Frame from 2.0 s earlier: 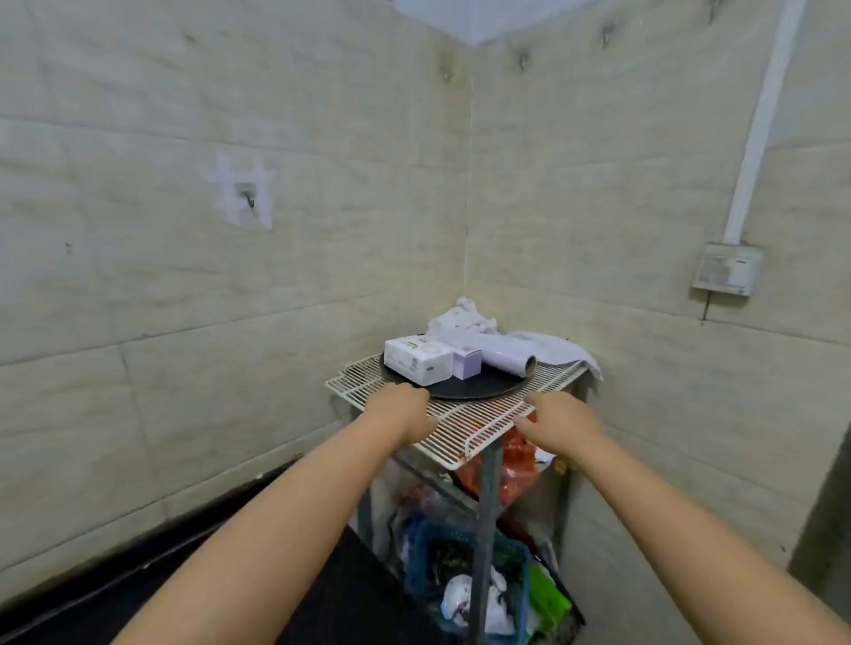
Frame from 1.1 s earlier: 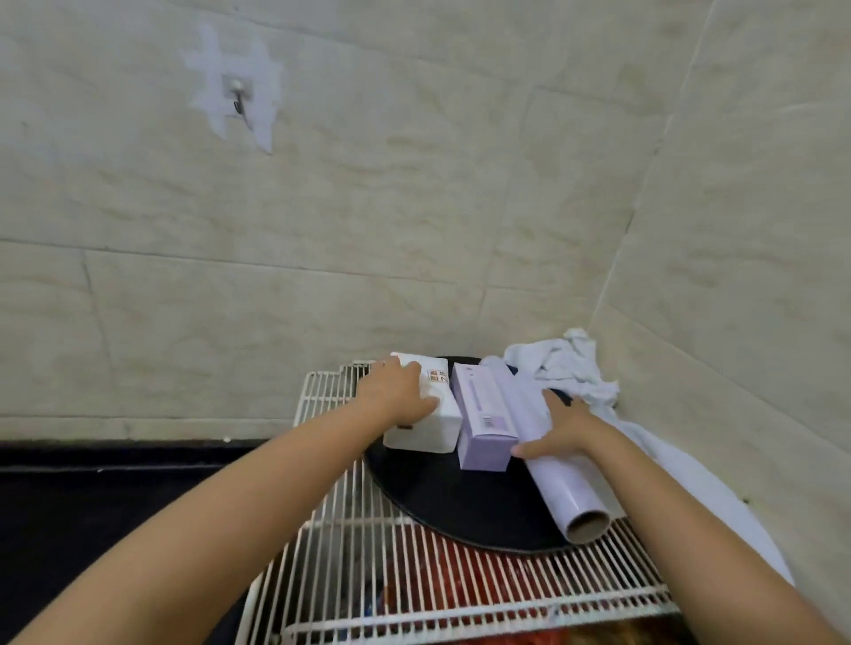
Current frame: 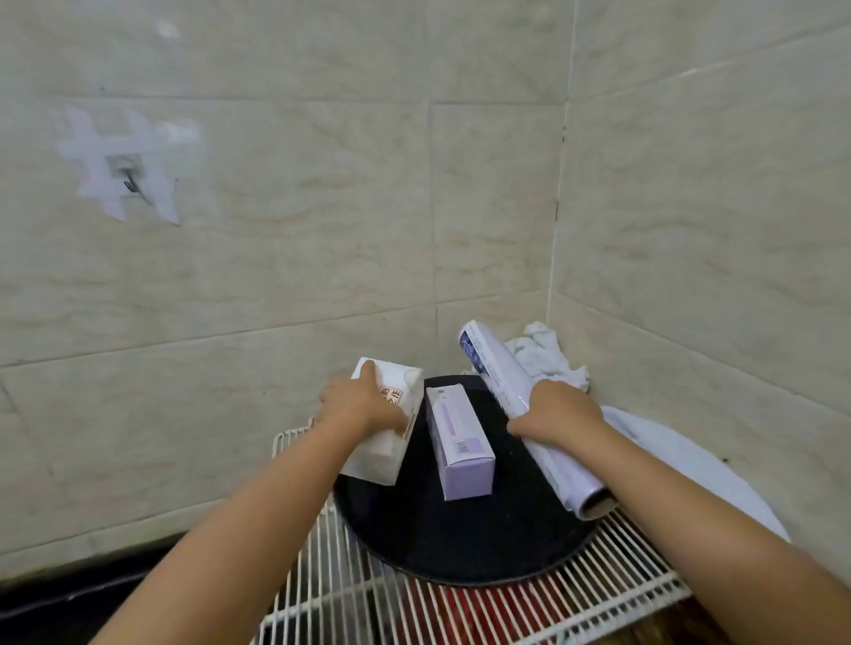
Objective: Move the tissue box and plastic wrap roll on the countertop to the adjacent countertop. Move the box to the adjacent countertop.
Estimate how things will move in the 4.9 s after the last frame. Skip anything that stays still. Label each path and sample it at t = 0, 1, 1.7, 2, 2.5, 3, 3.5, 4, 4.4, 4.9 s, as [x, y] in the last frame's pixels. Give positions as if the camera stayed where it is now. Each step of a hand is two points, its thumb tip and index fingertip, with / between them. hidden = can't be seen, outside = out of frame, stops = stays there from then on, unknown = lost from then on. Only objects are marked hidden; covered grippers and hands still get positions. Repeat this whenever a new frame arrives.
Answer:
full white tissue pack: [383, 420] hidden outside outside outside stops
thick plastic wrap roll: [536, 420] outside outside outside outside outside stops
white printed paper sleeve: [532, 420] outside outside outside outside outside stops
purple and white carton: [459, 440] [459, 440] [459, 440] [459, 440] [459, 440] [459, 440] [459, 440] [450, 437] [382, 411] outside
right hand: [511, 424]/[533, 416] outside outside outside outside outside [493, 521]/[526, 495] [432, 460]/[473, 427] [392, 431]/[414, 408] outside

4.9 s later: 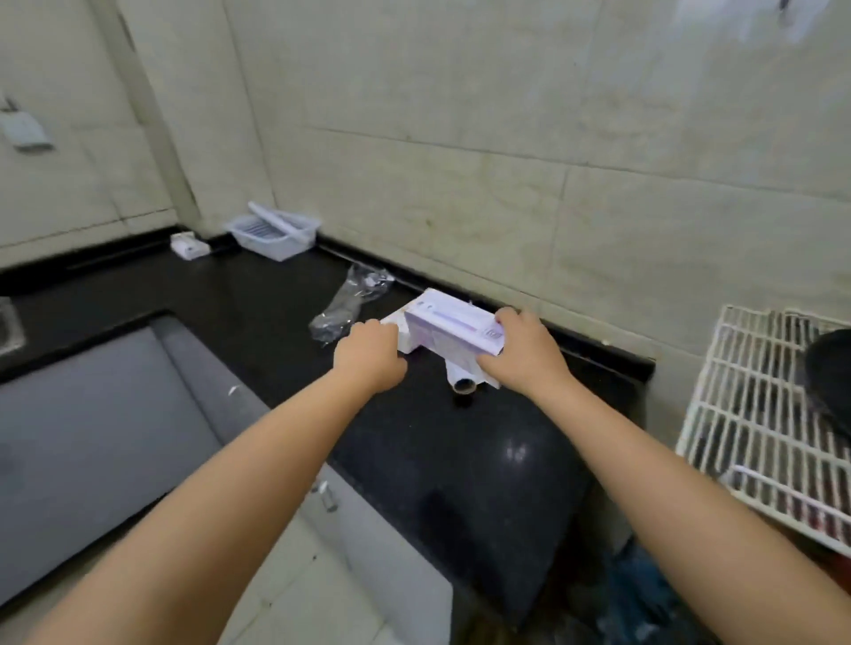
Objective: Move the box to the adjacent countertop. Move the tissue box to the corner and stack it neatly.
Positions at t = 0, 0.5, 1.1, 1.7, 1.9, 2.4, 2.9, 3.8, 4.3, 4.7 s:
full white tissue pack: [402, 327] [402, 327] [402, 327] [402, 327] [402, 327] [407, 329] [303, 280] [125, 267] [192, 247] [217, 253]
purple and white carton: [455, 332] [325, 390] [336, 367] stops
left hand: [398, 356]/[386, 336] [231, 396]/[229, 387] [293, 352]/[297, 342] [316, 332]/[326, 326] [314, 312]/[320, 307] [302, 311]/[305, 304] [235, 302]/[236, 293] [24, 289]/[20, 283] [101, 262]/[100, 259] [178, 246]/[175, 247]
right hand: [483, 353]/[494, 324] [336, 407]/[352, 383] [341, 382]/[356, 365] [355, 359]/[374, 356] [362, 323]/[396, 325] [377, 326]/[416, 320] [284, 283]/[312, 264] [100, 264]/[125, 245] [168, 242]/[190, 228] [194, 245]/[215, 232]

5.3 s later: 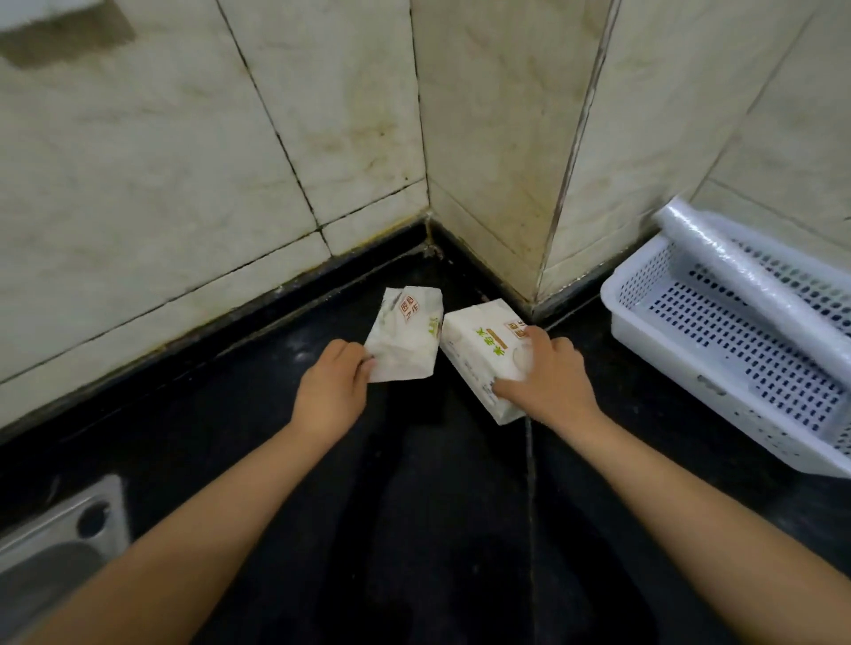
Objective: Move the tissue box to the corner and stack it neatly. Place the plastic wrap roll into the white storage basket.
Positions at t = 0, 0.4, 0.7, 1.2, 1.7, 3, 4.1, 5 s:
full white tissue pack: [491, 356] [462, 306] [463, 303] [470, 313] stops
left hand: [366, 359]/[359, 366] [404, 381]/[399, 384] [420, 388]/[420, 391] [514, 436]/[504, 408] outside unknown
right hand: [489, 384]/[524, 327] [455, 333]/[488, 296] [459, 330]/[488, 294] [613, 446]/[634, 412] unknown

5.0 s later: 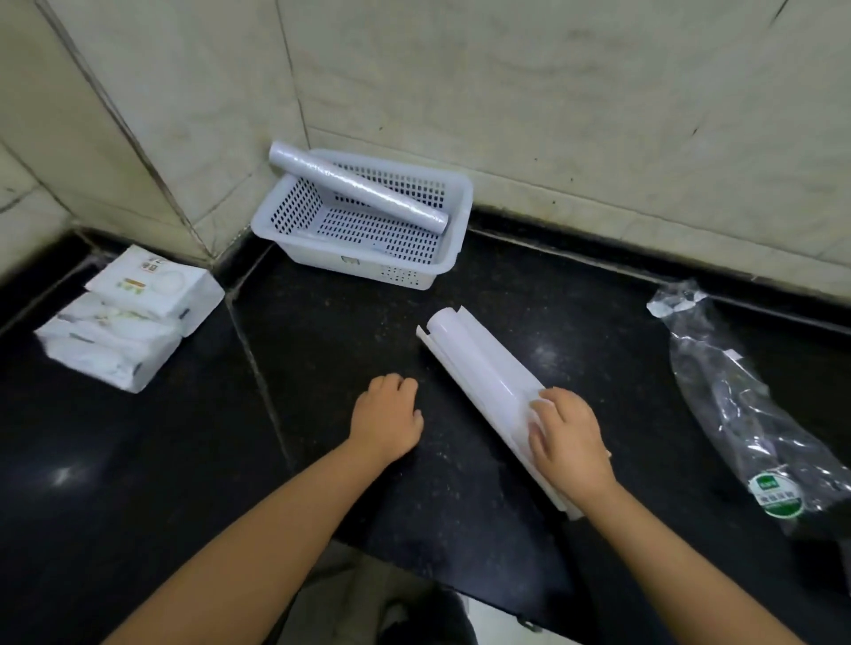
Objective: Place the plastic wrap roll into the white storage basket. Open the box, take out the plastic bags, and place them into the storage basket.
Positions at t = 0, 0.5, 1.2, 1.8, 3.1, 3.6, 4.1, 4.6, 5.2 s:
thick plastic wrap roll: [505, 403] [497, 400] [520, 274] [428, 122] [366, 187] [370, 180] stops
thin plastic wrap roll: [359, 188] [359, 188] [359, 188] [358, 189] [352, 204] stops
left hand: [419, 404]/[411, 380] [436, 404]/[439, 367] [371, 286]/[366, 260] [335, 196]/[345, 164] [316, 234]/[328, 204] [350, 230]/[350, 199] [330, 235]/[327, 222] [432, 246]/[429, 230] outside/[850, 467]
right hand: [537, 435]/[539, 418] [497, 425]/[512, 381] [508, 295]/[520, 251] [424, 161]/[437, 120] [379, 196]/[378, 168] [429, 222]/[436, 194] [431, 239]/[435, 211] [500, 249]/[508, 220] outside

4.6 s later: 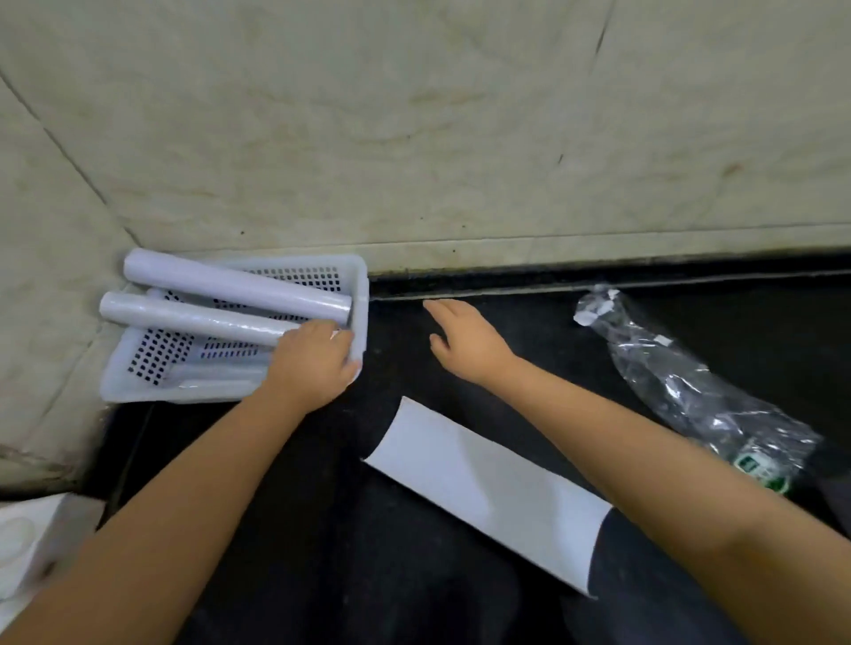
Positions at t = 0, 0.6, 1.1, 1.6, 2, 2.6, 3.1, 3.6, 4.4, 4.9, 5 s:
purple and white carton: hidden outside outside outside [528, 624] outside outside outside outside outside outside
thick bundle of folded plastic bags: hidden hidden hidden hidden hidden hidden hidden [366, 618] [352, 644] outside outside
left hand: [357, 354]/[347, 333] outside/[824, 435] outside outside/[784, 501] [547, 643]/[478, 597] outside/[301, 605] outside outside outside outside outside
right hand: [431, 332]/[427, 296] outside outside outside [626, 631]/[579, 551] outside/[356, 577] [384, 596]/[367, 594] outside outside/[279, 633] outside outside

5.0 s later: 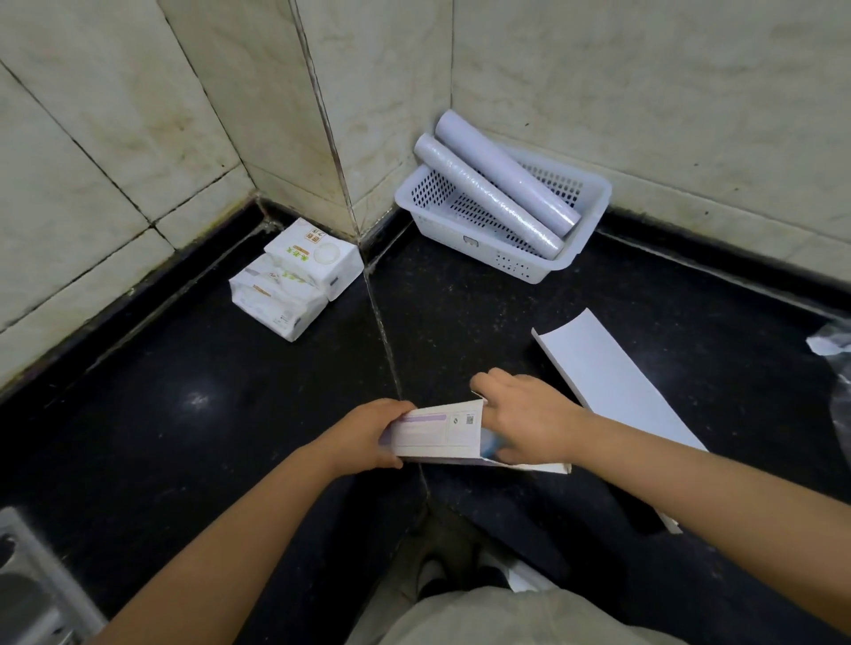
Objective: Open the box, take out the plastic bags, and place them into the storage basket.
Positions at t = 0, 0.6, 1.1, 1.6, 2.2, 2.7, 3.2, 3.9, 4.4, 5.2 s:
purple and white carton: [441, 434] [421, 369] [416, 378] [416, 378] [416, 378] [416, 378] [416, 378] [416, 378] [416, 378] [421, 385]
thick bundle of folded plastic bags: [492, 443] [516, 353] [534, 296] [543, 223] [585, 201] [581, 193] [567, 192] [475, 220] [482, 221] [467, 215]
thin bundle of folded plastic bags: hidden hidden [463, 199] [463, 199] [487, 233] [479, 246] [478, 219] [472, 224] [479, 225] [464, 219]
left hand: [404, 462]/[421, 411] [383, 388]/[393, 350] [501, 337]/[530, 248] [485, 252]/[504, 219] [464, 215]/[463, 220] [450, 235]/[457, 241] [454, 217]/[450, 224] [449, 213]/[460, 210] [453, 212]/[470, 210] [449, 393]/[468, 340]
right hand: [485, 440]/[476, 409] [561, 366]/[549, 362] [546, 289]/[543, 300] [564, 222]/[558, 210] [614, 229]/[619, 207] [610, 222]/[614, 200] [596, 209]/[586, 196] [495, 234]/[494, 228] [503, 244]/[506, 243] [604, 345]/[602, 321]

